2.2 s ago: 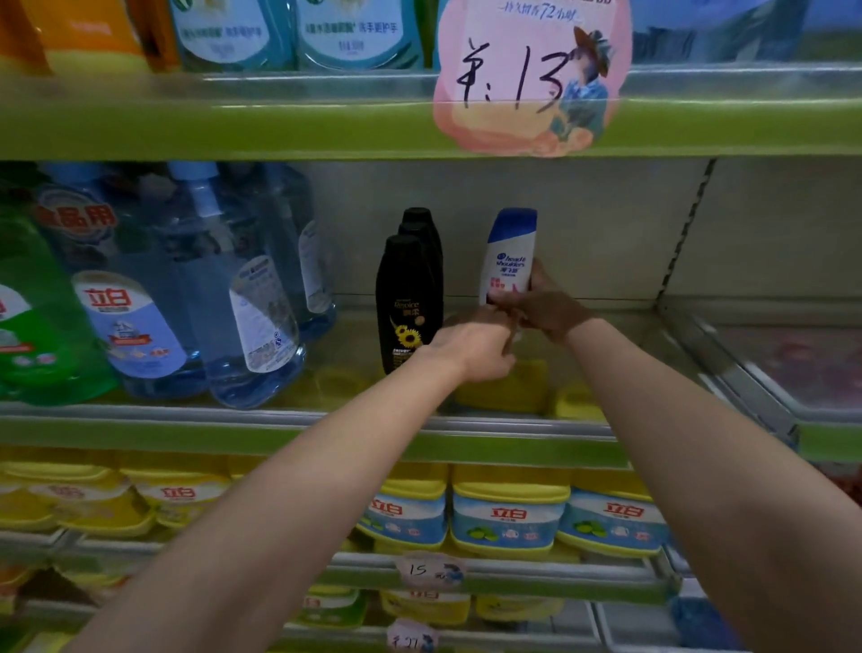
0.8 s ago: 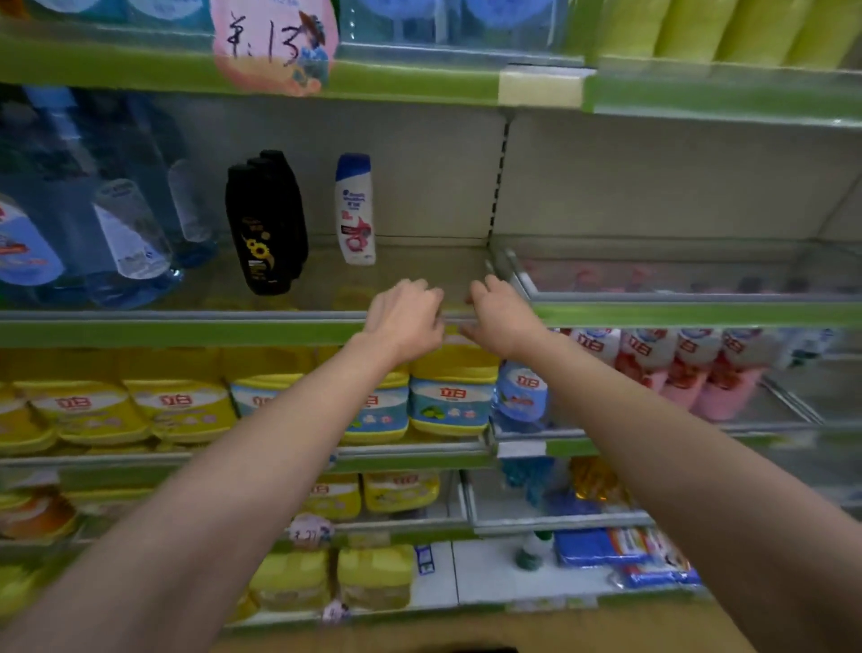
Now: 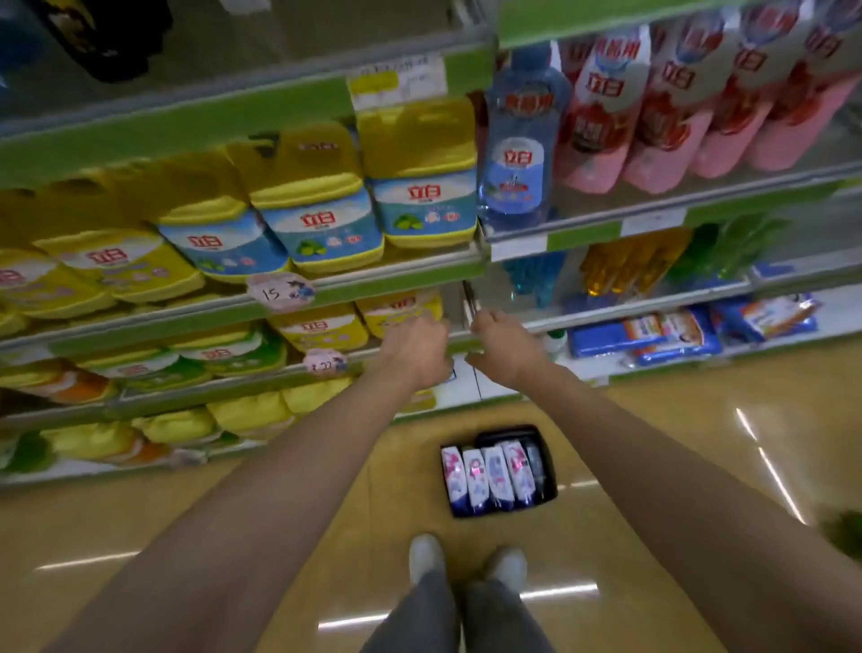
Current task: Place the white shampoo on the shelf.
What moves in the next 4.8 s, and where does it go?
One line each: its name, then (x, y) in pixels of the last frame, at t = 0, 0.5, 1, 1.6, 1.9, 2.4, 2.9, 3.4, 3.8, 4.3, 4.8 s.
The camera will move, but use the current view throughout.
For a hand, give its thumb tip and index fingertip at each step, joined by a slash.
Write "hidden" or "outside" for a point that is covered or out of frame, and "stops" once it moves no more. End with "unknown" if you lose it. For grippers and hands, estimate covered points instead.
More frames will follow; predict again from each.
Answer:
white shampoo bottle with blue cap: (455, 481) (455, 481) (455, 481) (455, 481) (455, 477) (451, 479) (448, 449) (443, 388) (447, 360) (435, 280) (418, 171)
white shampoo bottle with blue cap: (477, 481) (477, 481) (477, 481) (477, 481) (473, 476) (484, 478) (500, 463) (506, 411) (511, 372) (508, 293) (501, 168)
left hand: (446, 354)/(442, 332) (451, 464)/(447, 447) (461, 487)/(456, 471) (460, 481)/(465, 465) (452, 482)/(457, 472) (454, 470)/(457, 463) (451, 455)/(448, 434) (457, 395)/(439, 381) (461, 357)/(441, 348) (456, 270)/(438, 267) (436, 150)/(422, 143)
right hand: (470, 350)/(476, 324) (477, 477)/(483, 454) (487, 493)/(490, 477) (470, 480)/(460, 469) (472, 478)/(459, 468) (482, 484)/(475, 471) (503, 474)/(498, 455) (502, 423)/(519, 411) (494, 380)/(518, 372) (488, 303)/(514, 290) (472, 195)/(482, 167)

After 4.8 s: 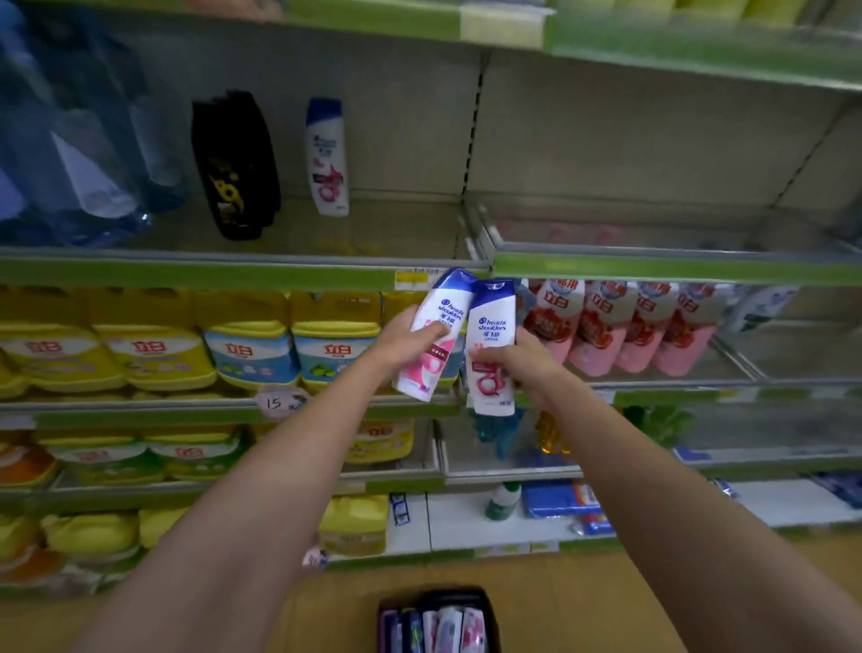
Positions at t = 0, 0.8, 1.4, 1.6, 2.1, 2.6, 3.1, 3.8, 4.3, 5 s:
white shampoo bottle with blue cap: (435, 335) (341, 225) (314, 177) (315, 172) (316, 175) (321, 166) stops
white shampoo bottle with blue cap: (492, 347) (405, 232) (371, 186) (373, 186) (381, 184) (381, 186) (378, 180) (379, 168) stops
left hand: (448, 324)/(439, 317) (370, 223)/(351, 206) (336, 182)/(324, 168) (336, 180)/(317, 173) (331, 192)/(328, 191) (341, 173)/(324, 166) (342, 180)/(323, 174) (330, 219)/(321, 217) (349, 206)/(340, 208) (372, 223)/(364, 215)
right hand: (468, 357)/(476, 340) (372, 239)/(386, 229) (344, 190)/(358, 186) (348, 190)/(364, 185) (357, 191)/(373, 184) (361, 197)/(371, 185) (357, 185)/(363, 177) (351, 175)/(369, 159) (354, 180)/(368, 166) (404, 218)/(421, 202)

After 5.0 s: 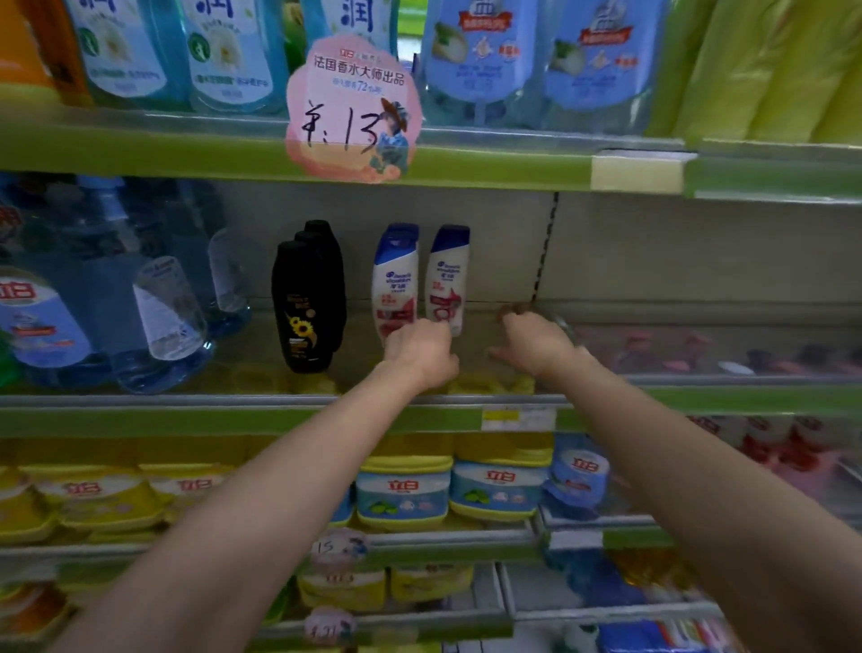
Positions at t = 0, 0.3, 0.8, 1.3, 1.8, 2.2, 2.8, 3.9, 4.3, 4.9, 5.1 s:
left hand: (456, 354)/(446, 344) (523, 385)/(506, 365) (556, 524)/(536, 497) outside/(517, 634) outside outside outside outside outside outside outside
right hand: (488, 345)/(503, 324) (540, 386)/(553, 346) (586, 536)/(589, 492) outside/(585, 636) outside outside outside outside outside outside outside

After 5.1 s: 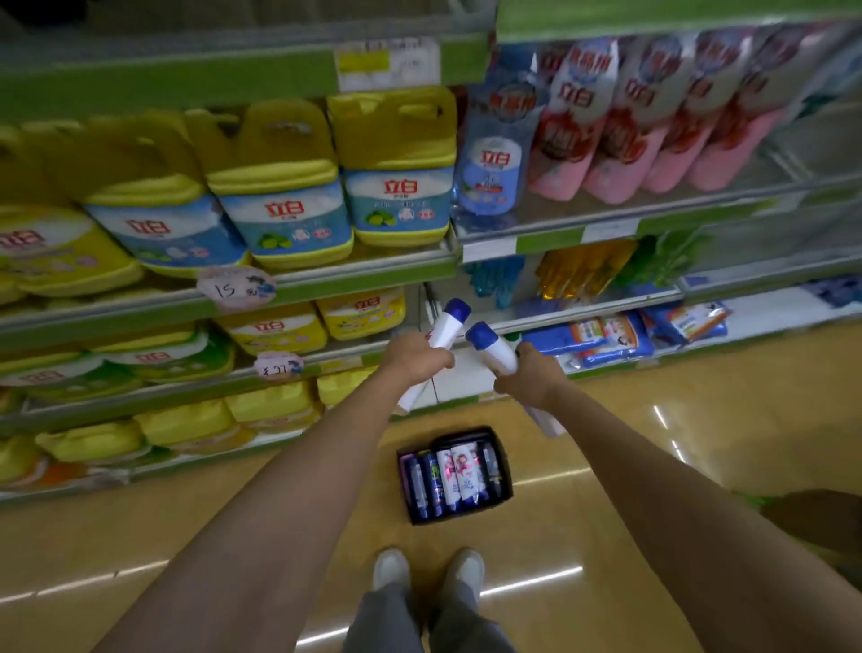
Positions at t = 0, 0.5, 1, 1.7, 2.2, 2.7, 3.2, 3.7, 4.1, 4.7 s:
white shampoo bottle with blue cap: (431, 354) (460, 279) (485, 194) (357, 14) outside outside outside outside outside outside
white shampoo bottle with blue cap: (516, 378) (551, 300) (579, 211) (442, 40) outside outside outside outside outside outside
left hand: (452, 363)/(435, 358) (484, 275)/(484, 280) (515, 198)/(515, 193) (400, 2)/outside outside outside outside outside outside outside
right hand: (495, 387)/(510, 359) (526, 306)/(530, 292) (540, 211)/(539, 203) outside/(385, 24) outside outside outside outside outside outside

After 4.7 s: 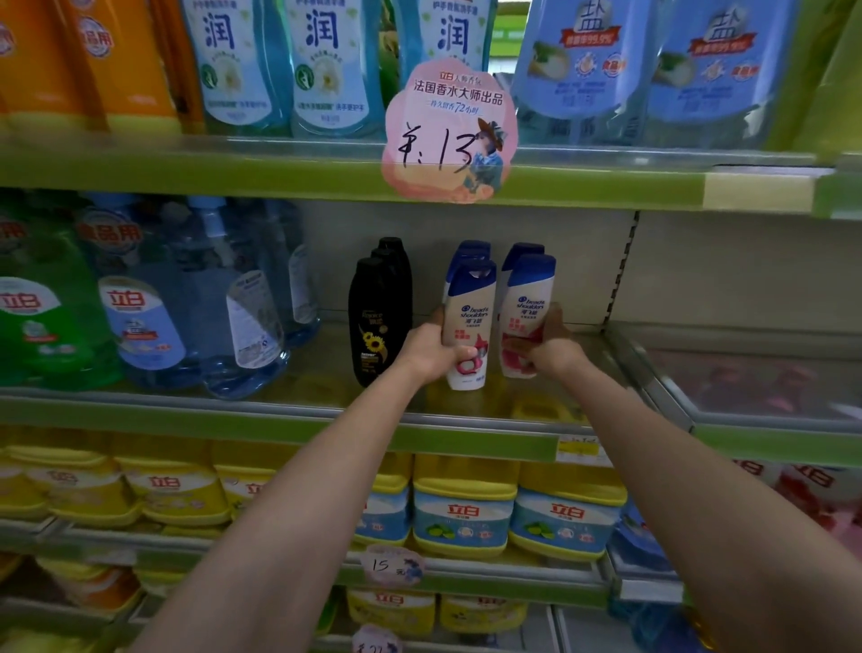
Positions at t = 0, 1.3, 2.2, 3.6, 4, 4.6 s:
left hand: (478, 349)/(464, 326) (502, 394)/(477, 349) outside/(589, 604) outside outside outside
right hand: (512, 349)/(518, 336) (542, 385)/(556, 355) outside/(643, 606) outside outside outside

